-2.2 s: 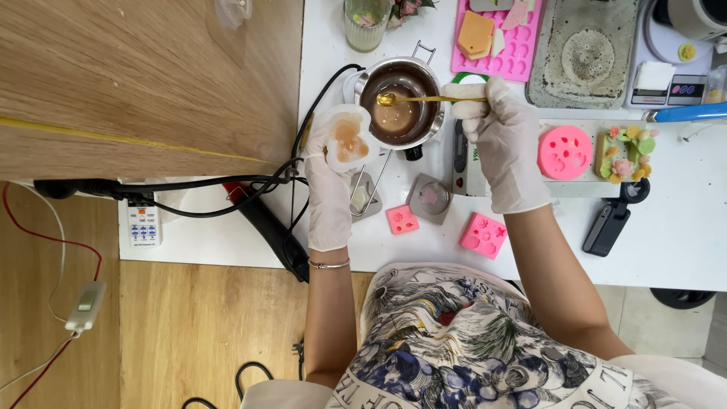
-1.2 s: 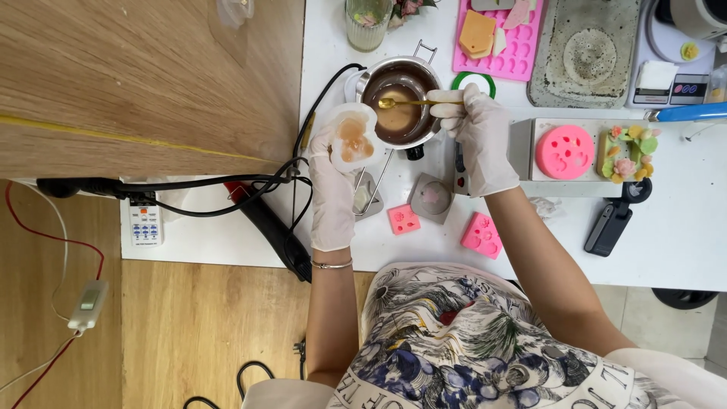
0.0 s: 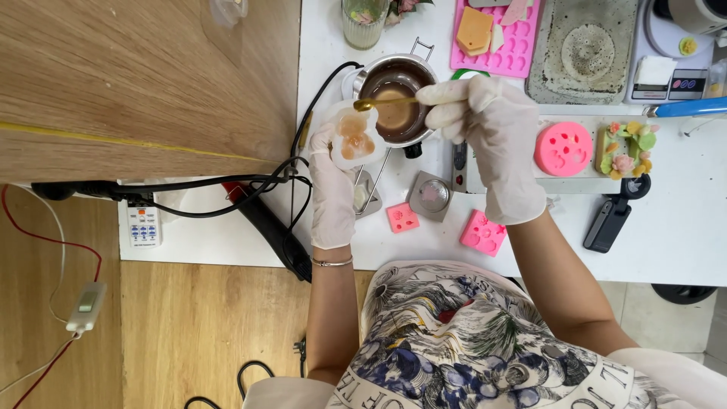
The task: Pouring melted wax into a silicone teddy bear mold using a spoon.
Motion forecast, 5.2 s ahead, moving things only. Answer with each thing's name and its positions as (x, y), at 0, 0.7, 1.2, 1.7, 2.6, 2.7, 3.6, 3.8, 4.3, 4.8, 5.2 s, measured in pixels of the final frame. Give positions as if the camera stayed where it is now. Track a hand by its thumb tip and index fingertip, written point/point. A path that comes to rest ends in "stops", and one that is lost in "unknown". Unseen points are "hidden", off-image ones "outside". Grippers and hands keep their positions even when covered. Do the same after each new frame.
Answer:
long gold spoon: (409, 101) (424, 97) (421, 83) (411, 93) (425, 87) (426, 82) (434, 87) (424, 95) (425, 83) (410, 92) (427, 92)
right hand: (479, 76)/(444, 97) (467, 73)/(434, 89) (491, 59)/(455, 75) (479, 73)/(446, 92) (484, 64)/(456, 77) (491, 59)/(462, 73) (483, 64)/(454, 80) (466, 72)/(436, 87) (493, 54)/(457, 74) (479, 71)/(444, 89) (470, 68)/(438, 84)

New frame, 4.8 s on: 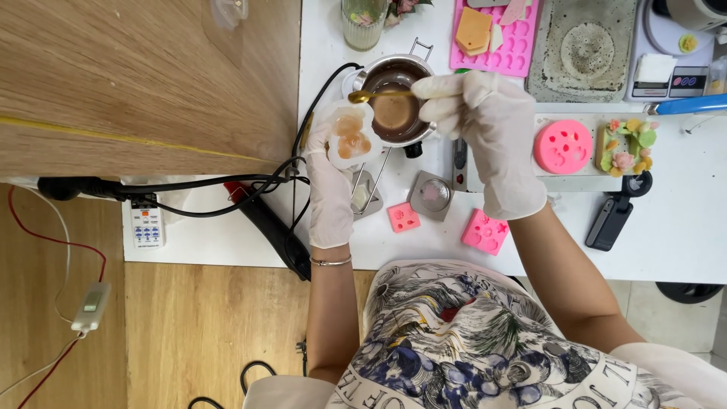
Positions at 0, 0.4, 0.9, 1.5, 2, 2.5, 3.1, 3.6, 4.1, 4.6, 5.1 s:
long gold spoon: (406, 93) (423, 93) (420, 95) (399, 110) (426, 91) (419, 96) (405, 110) (432, 88) (421, 94) (401, 111) (435, 82)
right hand: (473, 71)/(438, 89) (465, 69)/(433, 85) (472, 74)/(458, 85) (447, 89)/(417, 107) (469, 70)/(442, 83) (466, 75)/(453, 86) (461, 83)/(431, 103) (481, 67)/(448, 82) (470, 74)/(443, 84) (451, 87)/(424, 106) (493, 60)/(455, 75)

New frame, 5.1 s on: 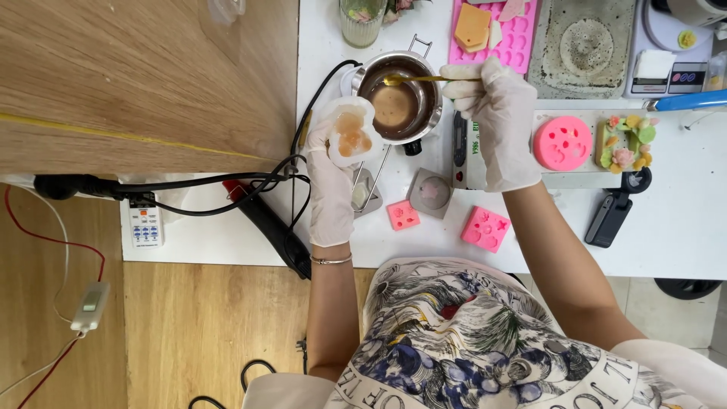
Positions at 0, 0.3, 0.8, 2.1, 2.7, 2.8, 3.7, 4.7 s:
long gold spoon: (434, 78) (427, 91) (418, 94) (434, 83) (416, 94) (415, 95) (412, 111) (418, 91)
right hand: (492, 57)/(454, 72) (469, 69)/(441, 82) (466, 68)/(440, 82) (488, 51)/(454, 73) (454, 63)/(426, 83) (460, 63)/(431, 82) (468, 78)/(447, 106) (467, 63)/(443, 78)

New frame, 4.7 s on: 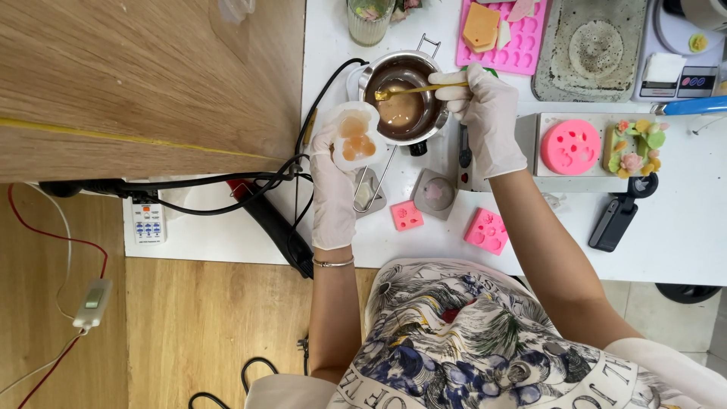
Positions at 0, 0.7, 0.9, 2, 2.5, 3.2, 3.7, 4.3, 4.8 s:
white silicone teddy bear mold: (357, 136) (360, 132) (362, 132) (361, 131) (374, 125) (365, 133) stops
long gold spoon: (424, 89) (409, 127) (424, 101) (444, 74) (428, 124) (437, 86) (425, 92) (427, 93) (442, 80)
left hand: (328, 128)/(343, 117) (333, 120)/(353, 111) (332, 123)/(351, 115) (333, 122)/(348, 111) (345, 113)/(364, 104) (336, 120)/(356, 110) (329, 123)/(346, 114) (335, 120)/(353, 109) (334, 120)/(353, 111)
right hand: (474, 61)/(450, 76) (453, 96)/(425, 115) (486, 67)/(454, 86) (514, 40)/(481, 55) (480, 89)/(453, 112) (488, 62)/(457, 78) (474, 63)/(455, 79) (485, 64)/(467, 87) (508, 54)/(475, 74)

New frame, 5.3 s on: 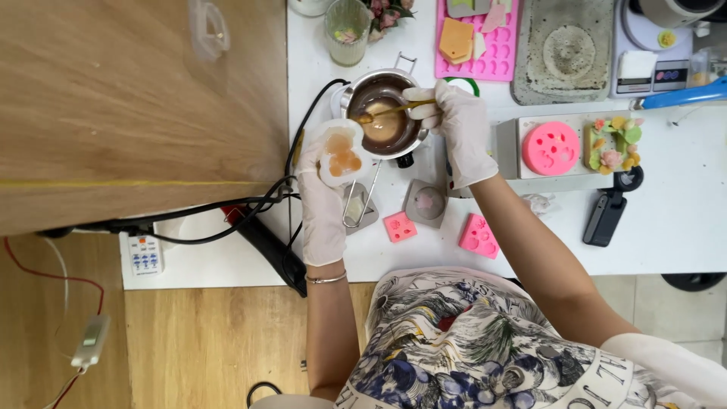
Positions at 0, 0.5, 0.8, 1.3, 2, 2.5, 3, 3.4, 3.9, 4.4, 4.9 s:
long gold spoon: (401, 108) (409, 95) (399, 116) (414, 98) (396, 106) (399, 102) (372, 126) (405, 94) (398, 105) (398, 100) (375, 120)
right hand: (439, 80)/(413, 95) (468, 64)/(433, 81) (458, 81)/(429, 102) (476, 75)/(438, 90) (436, 79)/(414, 93) (459, 64)/(438, 88) (410, 108)/(381, 122) (453, 66)/(423, 83) (441, 73)/(418, 88) (459, 59)/(423, 83) (427, 93)/(405, 115)

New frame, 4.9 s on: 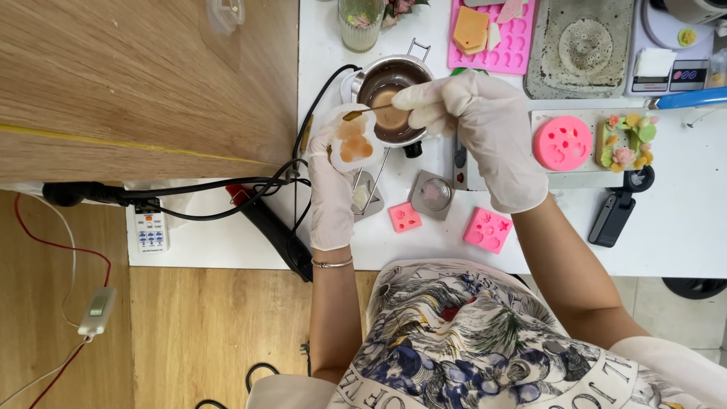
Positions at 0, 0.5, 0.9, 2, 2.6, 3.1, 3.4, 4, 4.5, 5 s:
white silicone teddy bear mold: (354, 139) (351, 139) (349, 138) (360, 116) (353, 121) (344, 118) (342, 113) (356, 91) (341, 102) (334, 104)
long gold spoon: (394, 105) (420, 87) (414, 90) (440, 68) (442, 54) (411, 63) (417, 49) (405, 69) (415, 60) (405, 68)
left hand: (325, 129)/(346, 115) (325, 129)/(343, 119) (321, 127)/(338, 117) (332, 102)/(350, 92) (326, 107)/(343, 94) (317, 110)/(336, 95) (320, 103)/(337, 85) (322, 81)/(345, 65) (310, 93)/(331, 74) (307, 97)/(327, 74)
right hand: (450, 78)/(425, 101) (461, 60)/(432, 76) (462, 58)/(436, 73) (515, 37)/(465, 56) (493, 30)/(456, 42) (458, 35)/(433, 49) (476, 22)/(455, 36) (467, 54)/(428, 69) (466, 30)/(432, 48) (456, 41)/(431, 54)

